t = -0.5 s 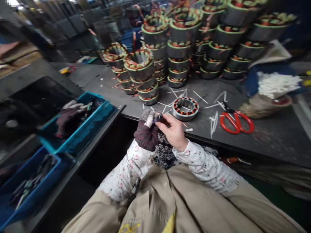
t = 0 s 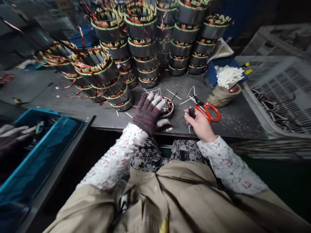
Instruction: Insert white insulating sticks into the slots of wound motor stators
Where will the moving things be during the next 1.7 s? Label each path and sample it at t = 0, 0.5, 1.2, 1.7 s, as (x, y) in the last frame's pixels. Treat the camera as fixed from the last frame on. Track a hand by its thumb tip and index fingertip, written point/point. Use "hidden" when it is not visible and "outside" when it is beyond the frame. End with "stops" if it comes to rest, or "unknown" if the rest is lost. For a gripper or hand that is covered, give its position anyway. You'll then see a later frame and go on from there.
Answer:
small purple lighter-like tool: (191, 113) (187, 101) (185, 102) (183, 104)
left hand: (168, 121)/(165, 105) (172, 117)/(164, 114) (171, 120)/(163, 115) (171, 120)/(167, 113)
right hand: (184, 114)/(185, 114) (183, 105)/(181, 100) (178, 103)/(180, 102) (178, 103)/(179, 106)

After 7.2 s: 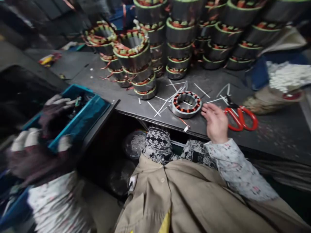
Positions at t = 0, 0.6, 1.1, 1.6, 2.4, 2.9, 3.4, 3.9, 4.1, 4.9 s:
thin metal pick: hidden hidden (206, 107) (201, 104) (202, 103) (201, 103) (201, 102) (201, 103) (201, 103) hidden
left hand: (93, 138)/(68, 113) (197, 119)/(192, 111) (194, 124)/(190, 114) (194, 124)/(191, 114) (194, 124)/(191, 113) (194, 123)/(192, 112) stops
right hand: (205, 109)/(206, 105) (209, 107)/(207, 108) (207, 108)/(204, 108) (199, 103)/(201, 107) (204, 104)/(201, 105) (199, 103)/(202, 105) (195, 99)/(201, 106) (196, 104)/(201, 103) (197, 104)/(202, 101) (203, 105)/(199, 106)

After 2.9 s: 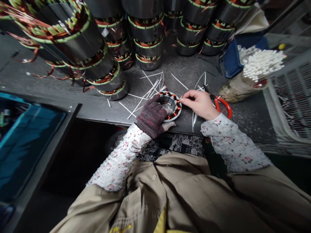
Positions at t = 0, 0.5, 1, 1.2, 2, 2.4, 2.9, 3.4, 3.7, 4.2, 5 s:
thin metal pick: (180, 99) (179, 98) (179, 100) (180, 100) hidden hidden (177, 99) (179, 99) (183, 97) (183, 101) (183, 109)
right hand: (178, 99)/(181, 102) (172, 96)/(180, 102) (175, 101)/(180, 99) (176, 101)/(181, 97) (181, 101)/(178, 102) (179, 101)/(177, 102) (174, 102)/(179, 99) (173, 100)/(182, 101) (178, 97)/(186, 100) (178, 104)/(185, 105) (180, 107)/(186, 108)

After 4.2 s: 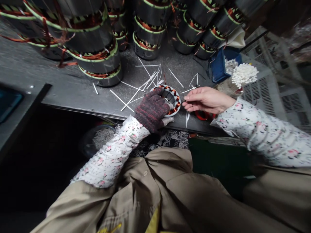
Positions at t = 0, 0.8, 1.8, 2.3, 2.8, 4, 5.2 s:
thin metal pick: (183, 97) (182, 105) (183, 105) (182, 104) (183, 102) (180, 101) (270, 69)
right hand: (178, 99)/(184, 101) (180, 103)/(185, 104) (184, 107)/(183, 107) (183, 102)/(183, 104) (185, 98)/(186, 103) (182, 103)/(180, 105) (268, 67)/(272, 73)

